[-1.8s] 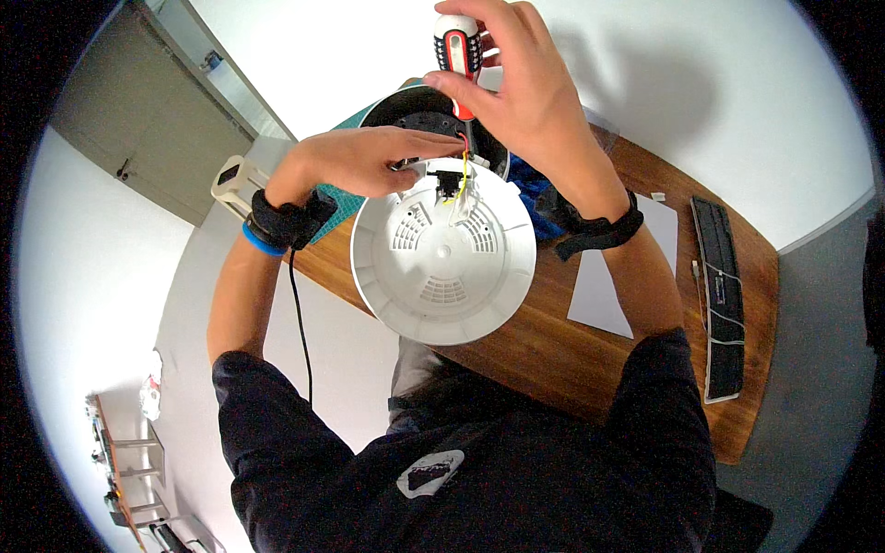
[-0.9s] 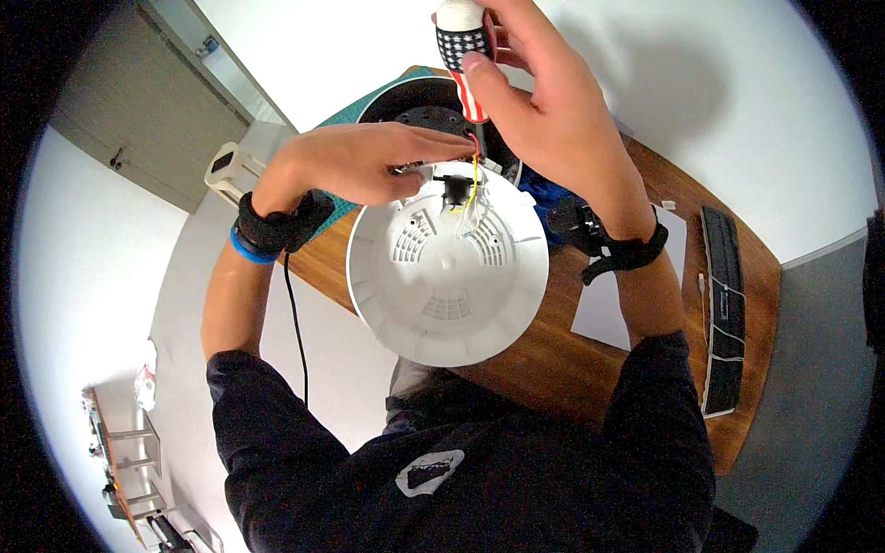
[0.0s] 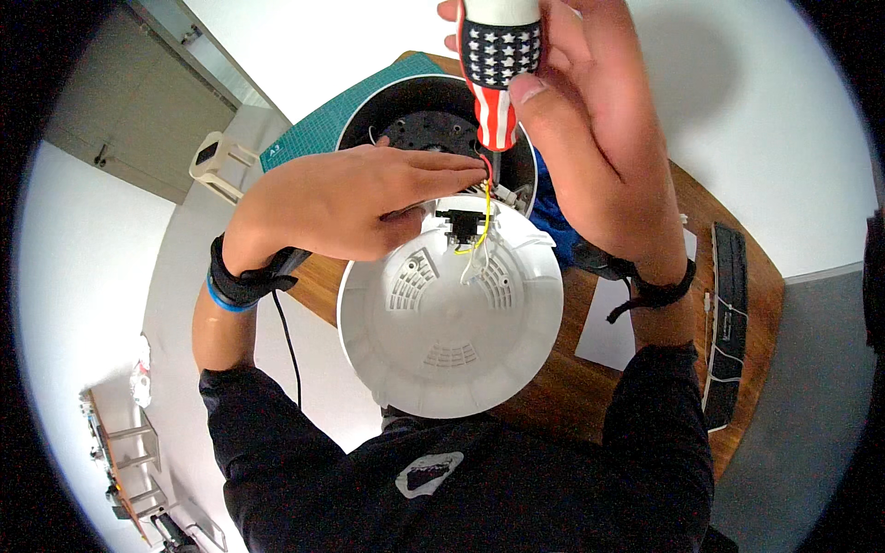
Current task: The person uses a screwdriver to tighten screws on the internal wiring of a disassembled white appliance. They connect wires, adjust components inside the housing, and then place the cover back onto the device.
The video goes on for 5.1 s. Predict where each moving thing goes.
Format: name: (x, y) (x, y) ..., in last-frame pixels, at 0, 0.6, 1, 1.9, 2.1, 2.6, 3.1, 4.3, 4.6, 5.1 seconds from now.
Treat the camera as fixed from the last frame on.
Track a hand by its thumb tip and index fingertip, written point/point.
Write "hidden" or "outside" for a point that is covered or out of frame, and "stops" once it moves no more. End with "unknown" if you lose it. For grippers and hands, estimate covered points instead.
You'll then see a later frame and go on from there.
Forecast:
stars-and-stripes screwdriver: (498, 94) (506, 104) (509, 102) (530, 103) (508, 107) (519, 110) (529, 109) (519, 100) (529, 103) (533, 107)
right hand: (477, 116)/outside (507, 51)/outside (544, 59)/outside (501, 118)/outside (480, 94)/outside (493, 100)/outside (529, 109)/outside (488, 97)/outside (498, 101)/outside (503, 93)/outside

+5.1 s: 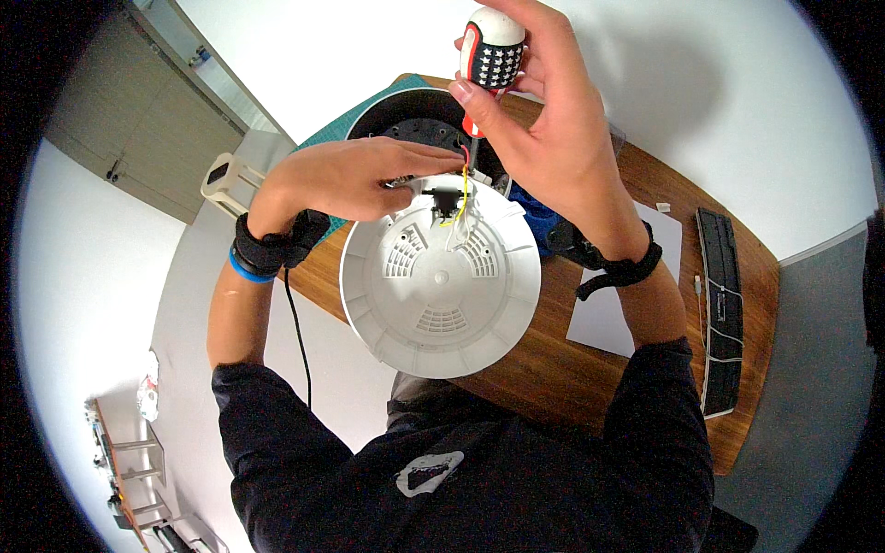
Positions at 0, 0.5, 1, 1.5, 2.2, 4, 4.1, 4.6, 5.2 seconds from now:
stars-and-stripes screwdriver: (483, 93) (556, 124) (545, 198) hidden hidden hidden hidden hidden hidden
round white appliance cover with yellow wire: (440, 276) (440, 278) (440, 276) (441, 276) (440, 276) (450, 285) stops
left hand: (409, 195)/(460, 168) (400, 195)/(461, 164) (409, 192)/(458, 164) (403, 197)/(455, 165) (410, 193)/(456, 166) (407, 204)/(428, 188) (407, 204)/(429, 187) (402, 207)/(435, 182) (395, 209)/(427, 183)
right hand: (460, 86)/outside (525, 99)/(532, 37) (524, 164)/(517, 142) (474, 177)/(476, 163) (480, 165)/(472, 152) (488, 157)/(489, 133) (487, 157)/(487, 139) (478, 162)/(482, 144) (478, 165)/(454, 137)

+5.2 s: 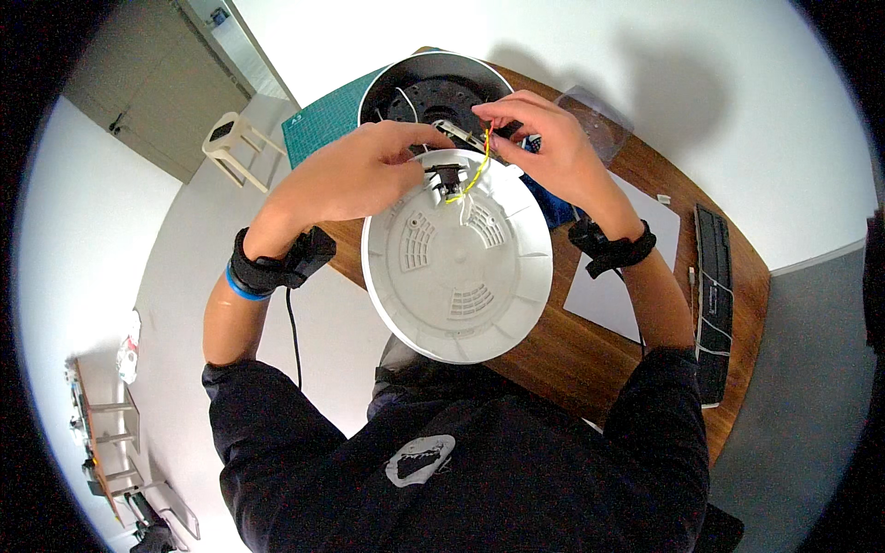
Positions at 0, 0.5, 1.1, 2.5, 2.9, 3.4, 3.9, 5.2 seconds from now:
round white appliance cover with yellow wire: (458, 257) (457, 257) (456, 259) (622, 306) (615, 295) stops
left hand: (411, 172)/(444, 153) (414, 172)/(445, 154) (413, 175)/(443, 156) (600, 249)/(610, 235) (605, 251)/(601, 230) (654, 248)/(654, 228) (649, 238)/(645, 228) (646, 236)/(643, 232)
right hand: (494, 142)/(476, 112) (508, 145)/(482, 123) (490, 154)/(476, 141) (657, 251)/(650, 240) (653, 250)/(648, 241) (658, 245)/(660, 236) stops

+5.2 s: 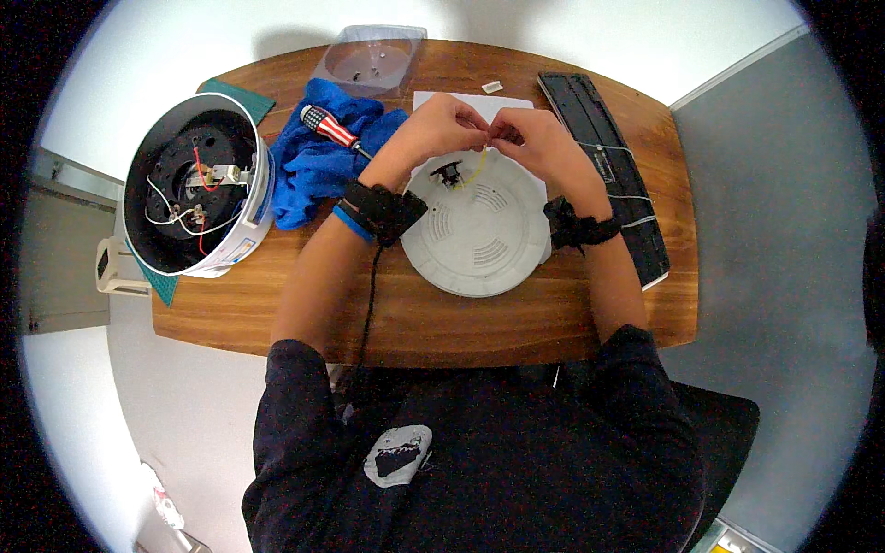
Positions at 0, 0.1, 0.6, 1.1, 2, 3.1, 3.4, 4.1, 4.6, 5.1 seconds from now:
stars-and-stripes screwdriver: (333, 130) (333, 130) (333, 130) (333, 130) (333, 130) (333, 130) (333, 130) (333, 130) (333, 130) (352, 124)
left hand: (484, 141)/(483, 138) (483, 146)/(484, 140) (481, 147)/(484, 141) (484, 146)/(485, 141) (484, 142)/(482, 145) (479, 128)/(479, 125) (474, 124)/(472, 127) (299, 152)/(291, 136) (213, 199)/(220, 151) (234, 202)/(239, 157)
right hand: (494, 143)/(496, 134) (495, 146)/(498, 138) (493, 146)/(492, 136) (497, 143)/(497, 133) (494, 148)/(492, 137) (561, 159)/(560, 149) (560, 159)/(559, 146) (529, 147)/(531, 142) (416, 145)/(401, 131) (346, 127)/(334, 100)

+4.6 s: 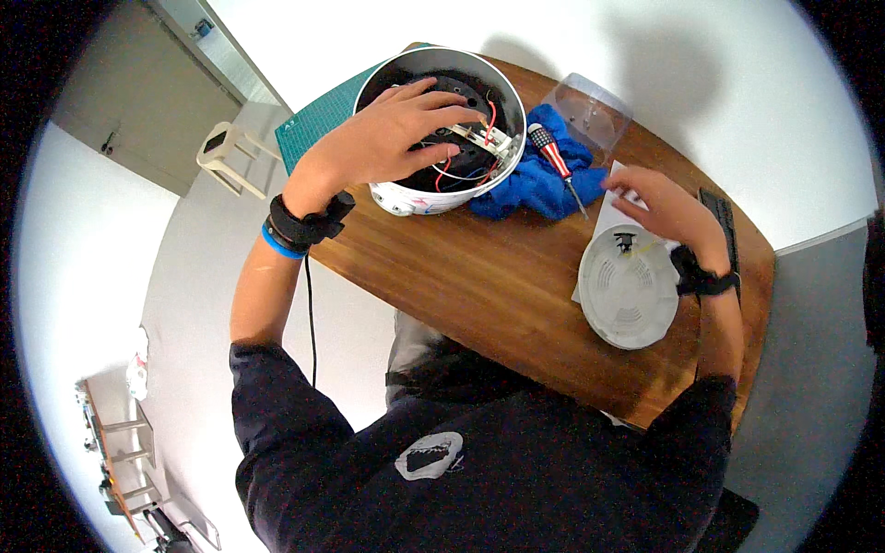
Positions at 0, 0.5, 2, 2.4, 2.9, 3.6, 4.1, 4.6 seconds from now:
stars-and-stripes screwdriver: (556, 160) (556, 156) (571, 98) (593, 119) (598, 131) (592, 175) (566, 75) (441, 113)
left hand: (449, 149)/(479, 116) (473, 165)/(496, 133) (472, 186)/(499, 143) (460, 178)/(479, 151) (443, 161)/(467, 117) (408, 159)/(421, 132) (417, 156)/(430, 133) (428, 162)/(435, 138)
right hand: (616, 204)/(607, 187) (549, 155)/(545, 127) (574, 98)/(595, 46) (601, 120)/(628, 90) (611, 130)/(634, 118) (592, 185)/(582, 159) (584, 79)/(573, 44) (449, 101)/(444, 102)

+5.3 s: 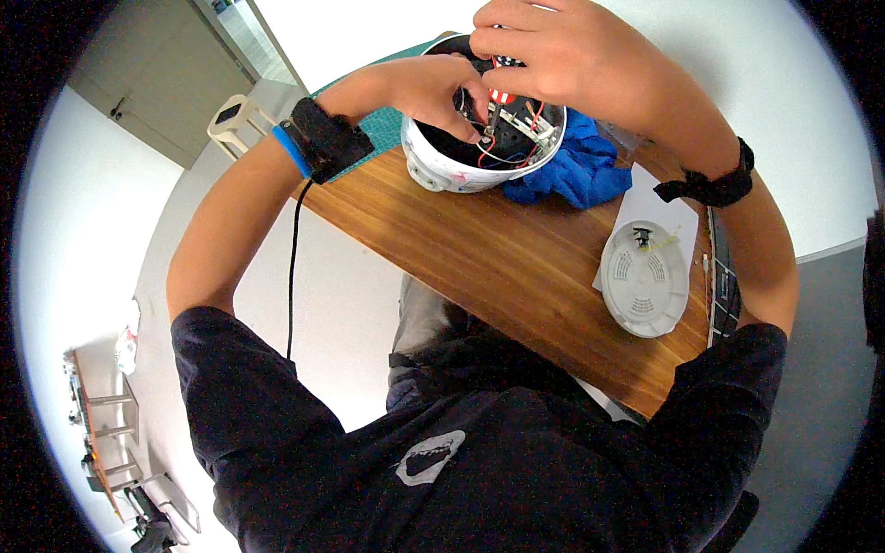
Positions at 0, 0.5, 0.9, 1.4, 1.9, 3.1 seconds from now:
stars-and-stripes screwdriver: (503, 83) (510, 85) (526, 87) (518, 77) (531, 89) (573, 121)
left hand: (472, 137)/(482, 120) (476, 137)/(489, 123) (471, 139)/(487, 122) (468, 145)/(488, 106) (484, 149)/(491, 128) (505, 155)/(509, 141)
right hand: (509, 79)/(509, 81) (536, 78)/(533, 74) (515, 66)/(547, 55) (500, 73)/(509, 46) (537, 118)/(549, 62) (600, 155)/(601, 96)

